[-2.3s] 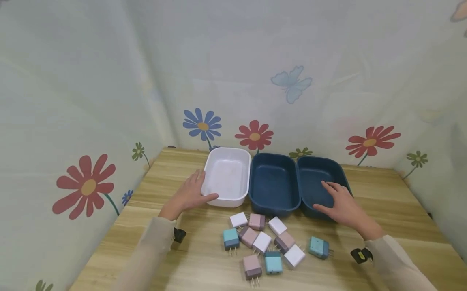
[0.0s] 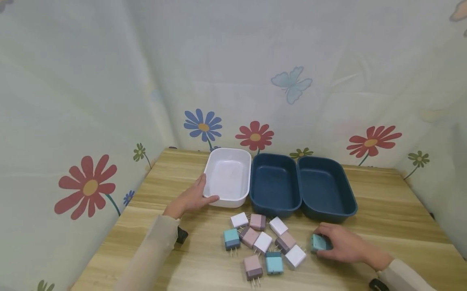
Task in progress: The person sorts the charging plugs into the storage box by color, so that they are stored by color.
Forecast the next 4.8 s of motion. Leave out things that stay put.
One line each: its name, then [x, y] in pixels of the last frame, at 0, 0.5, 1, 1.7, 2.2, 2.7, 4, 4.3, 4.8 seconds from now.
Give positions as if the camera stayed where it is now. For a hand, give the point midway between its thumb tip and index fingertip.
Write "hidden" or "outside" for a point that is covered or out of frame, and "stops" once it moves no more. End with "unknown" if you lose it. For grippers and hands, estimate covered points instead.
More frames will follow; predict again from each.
teal charging plug: [320, 243] [312, 229] [296, 216] [278, 201] [266, 193] [256, 186] [245, 177] [243, 177] [240, 173]
right hand: [307, 241] [300, 227] [286, 215] [270, 201] [258, 194] [248, 186] [239, 178] [237, 177] [235, 172]

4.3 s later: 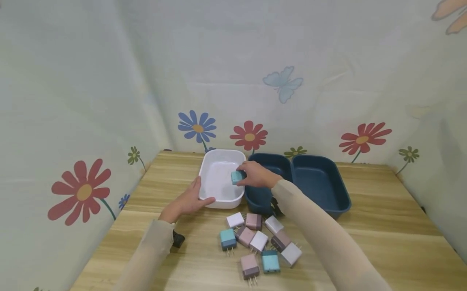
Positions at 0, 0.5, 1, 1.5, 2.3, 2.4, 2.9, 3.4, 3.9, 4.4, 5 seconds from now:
teal charging plug: [270, 261] [270, 261] [270, 261] [270, 261] [270, 261] [270, 261] [270, 261] [271, 261] [272, 262] [272, 259] [267, 238]
right hand: [232, 177] [230, 173] [233, 170] [246, 176] [260, 214] [262, 221] [265, 250] [267, 258] [266, 259] [265, 255] [260, 235]

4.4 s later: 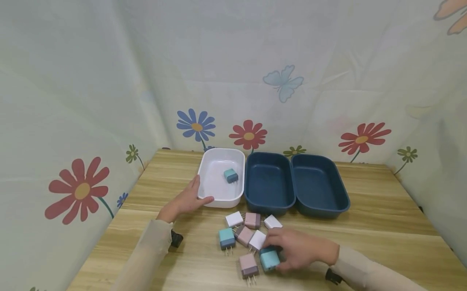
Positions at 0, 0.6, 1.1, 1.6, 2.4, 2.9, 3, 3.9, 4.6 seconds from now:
teal charging plug: [270, 259] [265, 238] [262, 222] [260, 215] [255, 205] [252, 203] [252, 203] [247, 195] [241, 189]
right hand: [263, 255] [258, 235] [257, 220] [255, 214] [250, 204] [247, 202] [246, 201] [241, 194] [235, 188]

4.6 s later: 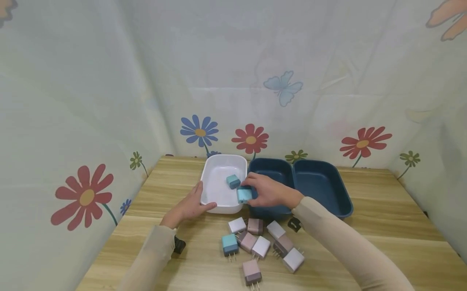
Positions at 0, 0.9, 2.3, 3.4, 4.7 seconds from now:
teal charging plug: [244, 194] [241, 187] [235, 185] [231, 194] [231, 194]
right hand: [239, 193] [236, 185] [229, 184] [249, 194] [222, 238]

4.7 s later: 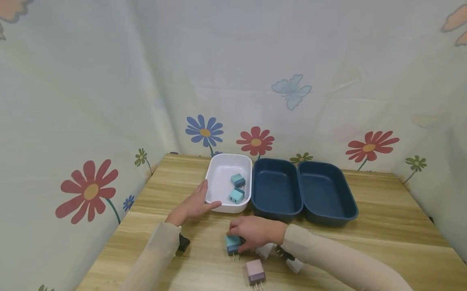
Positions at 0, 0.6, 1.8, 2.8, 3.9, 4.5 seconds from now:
teal charging plug: [233, 243] [233, 245] [248, 204] [240, 183] [216, 187] [216, 187]
right hand: [228, 241] [228, 243] [243, 205] [237, 184] [228, 179] [234, 176]

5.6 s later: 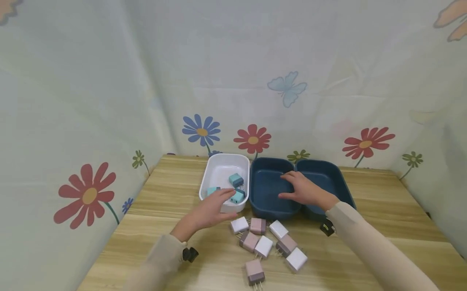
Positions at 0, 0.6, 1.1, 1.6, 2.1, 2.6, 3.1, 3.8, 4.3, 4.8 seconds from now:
pink charging plug: [255, 272] [255, 272] [254, 270] [254, 271] [255, 266] [253, 234] [253, 209] [256, 192] [259, 188] [258, 182]
left hand: [232, 202] [254, 254] [253, 266] [249, 268] [250, 262] [252, 234] [250, 208] [253, 192] [257, 189] [256, 182]
right hand: [274, 186] [284, 192] stops

